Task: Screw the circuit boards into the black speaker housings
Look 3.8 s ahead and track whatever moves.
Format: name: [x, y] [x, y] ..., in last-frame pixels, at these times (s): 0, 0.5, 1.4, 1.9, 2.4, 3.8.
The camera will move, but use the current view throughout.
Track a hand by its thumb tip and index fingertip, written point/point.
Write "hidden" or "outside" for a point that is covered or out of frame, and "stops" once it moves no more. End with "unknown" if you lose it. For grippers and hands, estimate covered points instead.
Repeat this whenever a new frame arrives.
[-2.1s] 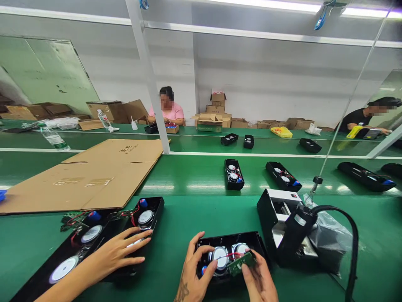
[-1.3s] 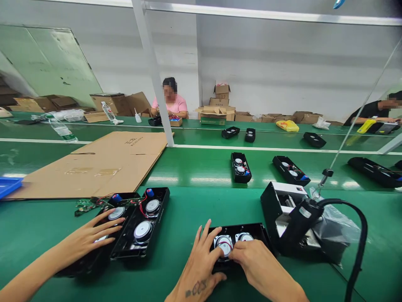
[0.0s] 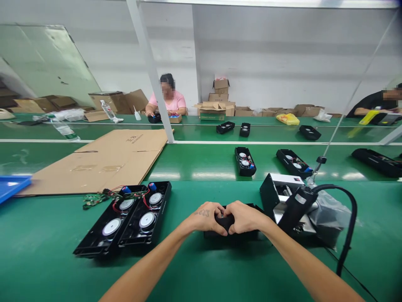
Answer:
black speaker housing: [232, 222] [234, 223] [237, 229] [234, 231] [237, 229] [238, 233]
black electric screwdriver: [296, 210] [296, 210] [296, 210] [301, 219] [333, 206] [260, 235]
left hand: [225, 237]/[216, 226] [225, 238]/[218, 227] [222, 251]/[223, 246] [219, 247]/[221, 244] [223, 247]/[224, 245] [233, 248]/[237, 245]
right hand: [232, 234]/[230, 228] [229, 237]/[228, 229] [291, 223]/[303, 214] [287, 213]/[290, 211] [300, 200]/[309, 198] [233, 231]/[238, 232]

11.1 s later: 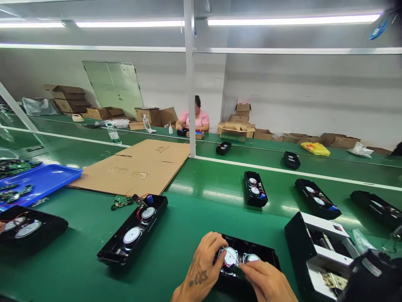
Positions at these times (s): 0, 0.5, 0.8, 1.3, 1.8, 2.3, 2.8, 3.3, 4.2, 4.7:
black speaker housing: [246, 265] [244, 263] [246, 269] [246, 267] [251, 259] [250, 256] [252, 259] [248, 257] [250, 257] [248, 274]
left hand: [222, 251]/[226, 253] [221, 251]/[230, 256] [216, 273]/[228, 269] [222, 289]/[230, 274] [235, 273]/[230, 259] [240, 272]/[228, 253] [240, 271]/[229, 254] [240, 269]/[228, 253] [238, 269]/[228, 253] [227, 286]/[231, 284]
right hand: [251, 273]/[236, 267] [253, 272]/[241, 265] [244, 283]/[231, 280] [243, 283]/[229, 281] [242, 270]/[231, 256] [243, 271]/[238, 255] [245, 272]/[238, 258] [242, 268]/[234, 251] [242, 268]/[237, 261] [372, 293]/[397, 285]

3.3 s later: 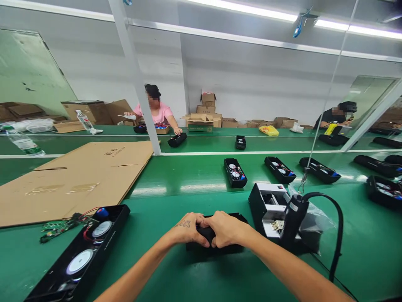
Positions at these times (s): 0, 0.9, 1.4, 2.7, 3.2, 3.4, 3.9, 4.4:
black speaker housing: [217, 234] [220, 234] [221, 248] [227, 246] [225, 252] [224, 252] [224, 250] [221, 248]
black electric screwdriver: [293, 221] [293, 221] [293, 221] [310, 239] [278, 240] [265, 241] [233, 242] [273, 240]
left hand: [211, 247]/[200, 238] [209, 248]/[200, 238] [204, 266]/[206, 263] [212, 269]/[214, 265] [216, 272]/[222, 263] [217, 271]/[223, 260] [217, 266]/[223, 259] [206, 266]/[210, 261]
right hand: [213, 245]/[205, 234] [214, 245]/[209, 241] [294, 225]/[307, 214] [291, 235]/[287, 225] unknown

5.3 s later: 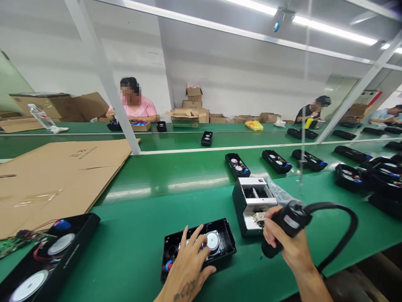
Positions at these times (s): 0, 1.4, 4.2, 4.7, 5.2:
black speaker housing: [199, 250] [191, 244] hidden [305, 157] [305, 157]
black speaker housing: [39, 268] [39, 268] hidden [204, 247] [204, 247]
black electric screwdriver: [285, 228] hidden [250, 214] stops
small green circuit board: hidden hidden hidden [183, 260] [195, 257]
left hand: [207, 264]/[208, 257] [214, 267]/[211, 259] outside [114, 272]/[124, 265] [187, 262]/[183, 258]

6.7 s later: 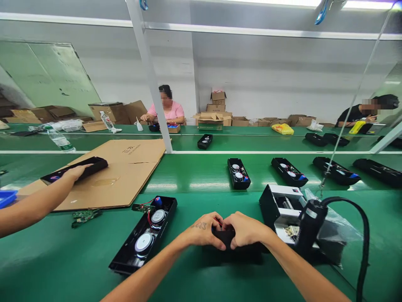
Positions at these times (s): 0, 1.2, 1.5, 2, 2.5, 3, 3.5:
black speaker housing: [236, 239] [236, 242] [237, 252] [237, 249] [238, 250] [241, 250] [236, 251]
black electric screwdriver: [308, 228] [308, 228] [310, 225] [386, 238] [336, 228] [287, 234] [246, 225]
left hand: [228, 252]/[220, 240] [225, 265]/[221, 250] [221, 273]/[221, 269] [222, 268]/[221, 265] [222, 267]/[223, 265] [231, 273]/[230, 268] [234, 270]/[235, 265]
right hand: [234, 252]/[227, 239] [241, 237]/[234, 222] [307, 224]/[322, 215] [330, 223]/[341, 223] [298, 220]/[304, 221] [280, 251]/[278, 250] [240, 241]/[245, 240]

